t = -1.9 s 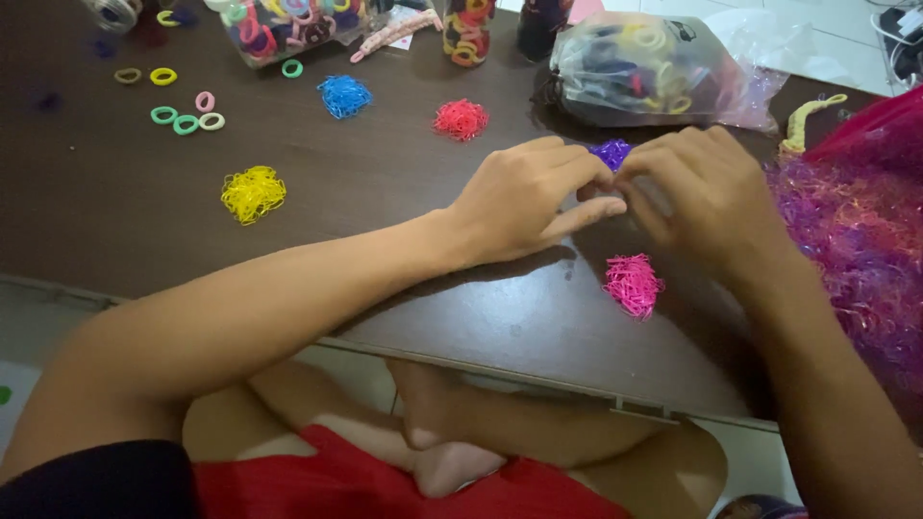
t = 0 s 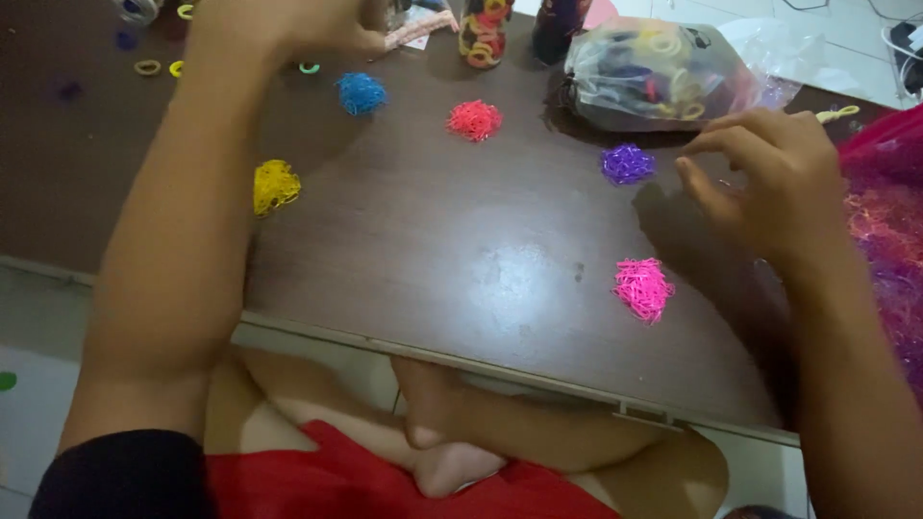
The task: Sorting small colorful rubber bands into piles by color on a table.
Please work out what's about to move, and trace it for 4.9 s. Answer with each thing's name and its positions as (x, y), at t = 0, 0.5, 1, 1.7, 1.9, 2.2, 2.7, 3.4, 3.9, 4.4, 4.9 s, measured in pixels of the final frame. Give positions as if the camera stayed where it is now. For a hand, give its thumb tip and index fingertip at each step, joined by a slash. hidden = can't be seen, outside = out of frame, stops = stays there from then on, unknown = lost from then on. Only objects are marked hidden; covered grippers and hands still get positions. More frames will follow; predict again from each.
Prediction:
small red rubber band: hidden hidden hidden hidden hidden hidden hidden hidden (731, 218) (623, 203) (543, 142)
right hand: (692, 159)/(700, 149) (688, 173)/(695, 159) (687, 176)/(693, 162) (708, 166)/(713, 154) (757, 149)/(755, 130) (761, 172)/(766, 154) (771, 177)/(769, 158) (760, 207)/(766, 187) (747, 225)/(747, 205) (641, 209)/(638, 197) (657, 199)/(666, 157)

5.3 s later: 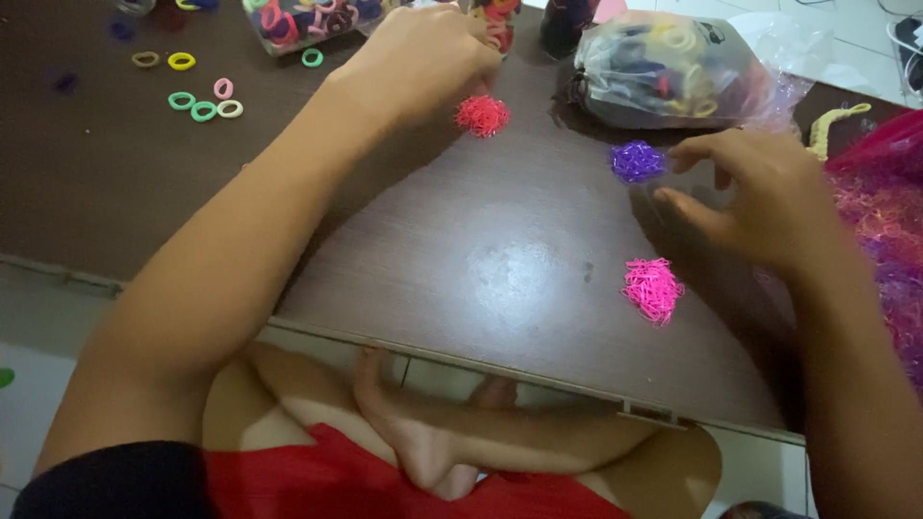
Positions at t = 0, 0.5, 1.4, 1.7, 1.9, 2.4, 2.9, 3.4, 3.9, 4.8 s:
left hand: (464, 93)/(470, 88) (510, 132)/(499, 83) (518, 100)/(505, 78) (527, 98)/(512, 55) (578, 151)/(571, 111) (579, 178)/(573, 157) stops
right hand: (672, 200)/(681, 162) (689, 195)/(697, 158) (688, 188)/(690, 158) (782, 144)/(776, 126) (823, 150)/(816, 136) (808, 186)/(796, 166) (764, 203)/(771, 181) (782, 181)/(788, 178) (731, 185)/(726, 163) (789, 131)/(788, 125)

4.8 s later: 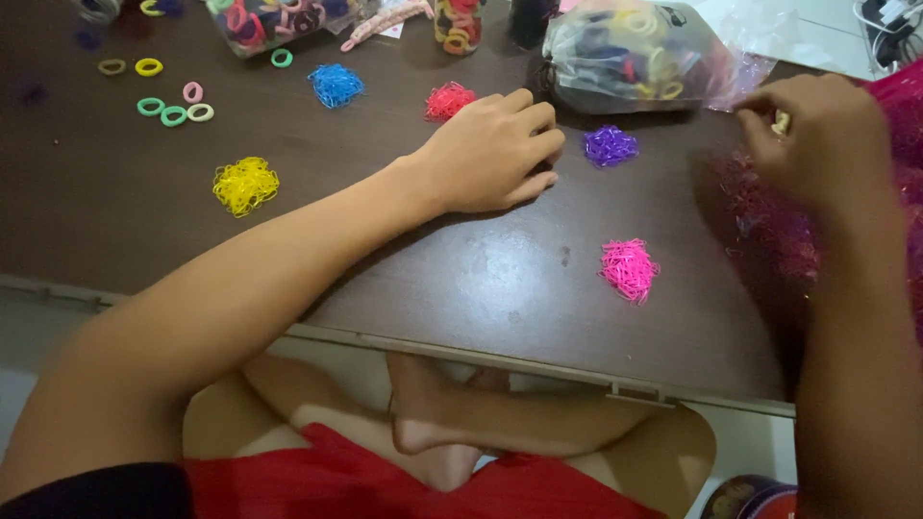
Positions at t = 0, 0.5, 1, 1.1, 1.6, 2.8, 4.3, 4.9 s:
right hand: (753, 114)/(752, 108) (718, 171)/(733, 156) (720, 169)/(724, 152) (722, 168)/(719, 148) (713, 163)/(722, 154) (742, 156)/(729, 138) (742, 187)/(757, 182) (726, 201)/(731, 181)

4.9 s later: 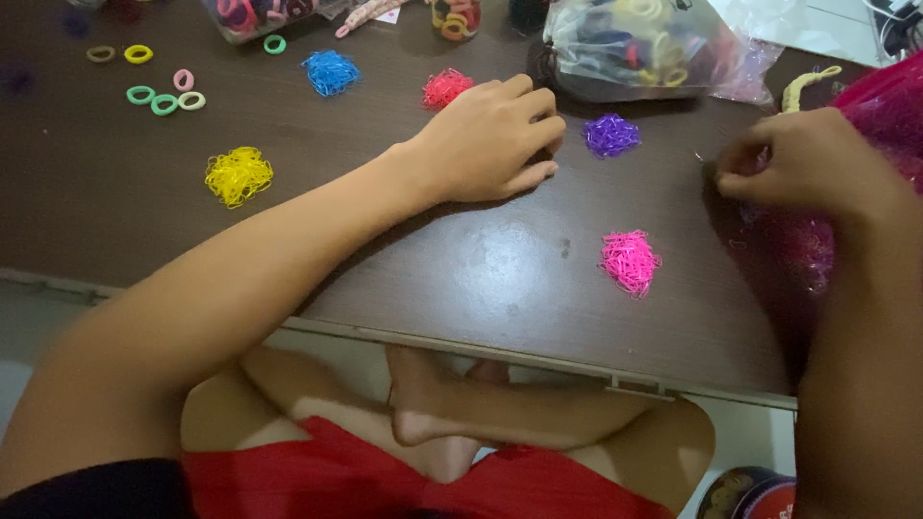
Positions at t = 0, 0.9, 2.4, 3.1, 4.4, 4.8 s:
small yellow rubber band: hidden hidden hidden (642, 148) (232, 152) hidden
left hand: (551, 161)/(543, 141) (553, 163)/(543, 141) (553, 162)/(545, 140) (560, 167)/(567, 131) (213, 156)/(221, 144) (215, 165)/(211, 127)
right hand: (733, 190)/(738, 169) (739, 139)/(724, 127) (753, 161)/(764, 144) (660, 152)/(664, 144) (669, 123)/(671, 135) (778, 92)/(779, 88)

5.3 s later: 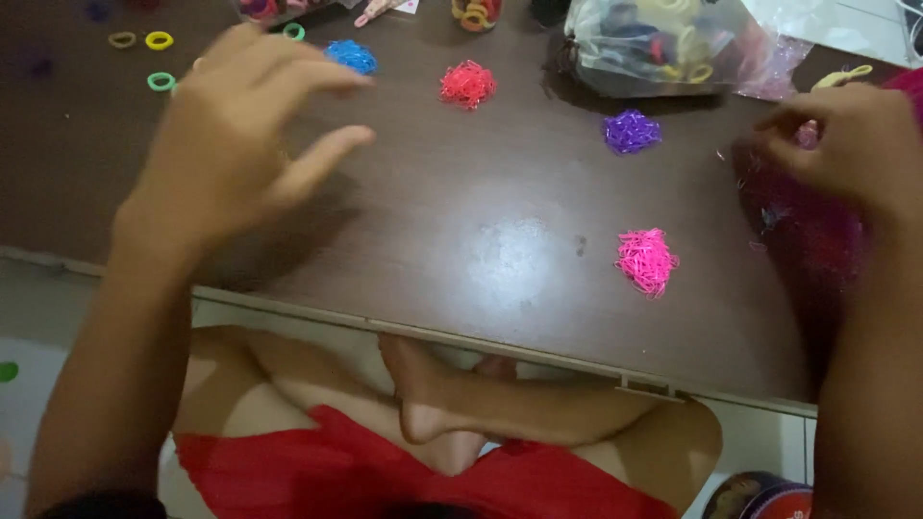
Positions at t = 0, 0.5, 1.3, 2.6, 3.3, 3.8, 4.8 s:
left hand: (359, 126)/(353, 84) (568, 175)/(587, 154) (596, 186)/(590, 175) (331, 31)/(326, 9) (336, 35)/(323, 19) (342, 38)/(335, 19) unknown
right hand: (765, 137)/(771, 123) (773, 123)/(783, 119) (621, 188)/(615, 183) (756, 134)/(760, 118) (755, 154)/(737, 135) (758, 120)/(746, 113) (734, 145)/(748, 139)

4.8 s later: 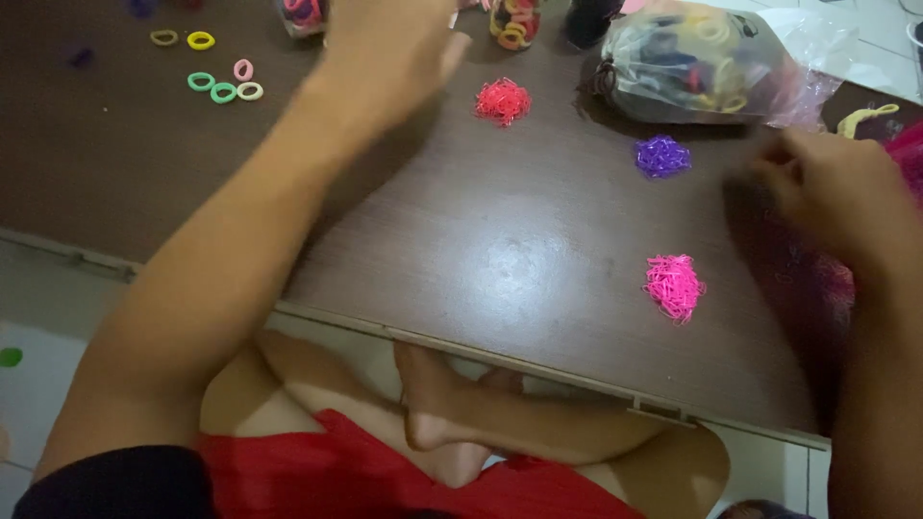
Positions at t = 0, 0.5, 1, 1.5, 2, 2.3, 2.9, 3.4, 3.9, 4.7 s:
small red rubber band: hidden (644, 198) (623, 187) hidden hidden hidden hidden hidden hidden hidden
right hand: (760, 172)/(774, 168) (658, 198)/(655, 197) (682, 182)/(675, 194) (831, 169)/(833, 170) (852, 200)/(834, 181) (846, 202)/(835, 194) (808, 218)/(815, 202) (789, 205)/(803, 194) (787, 215)/(795, 196) (788, 205)/(788, 188)

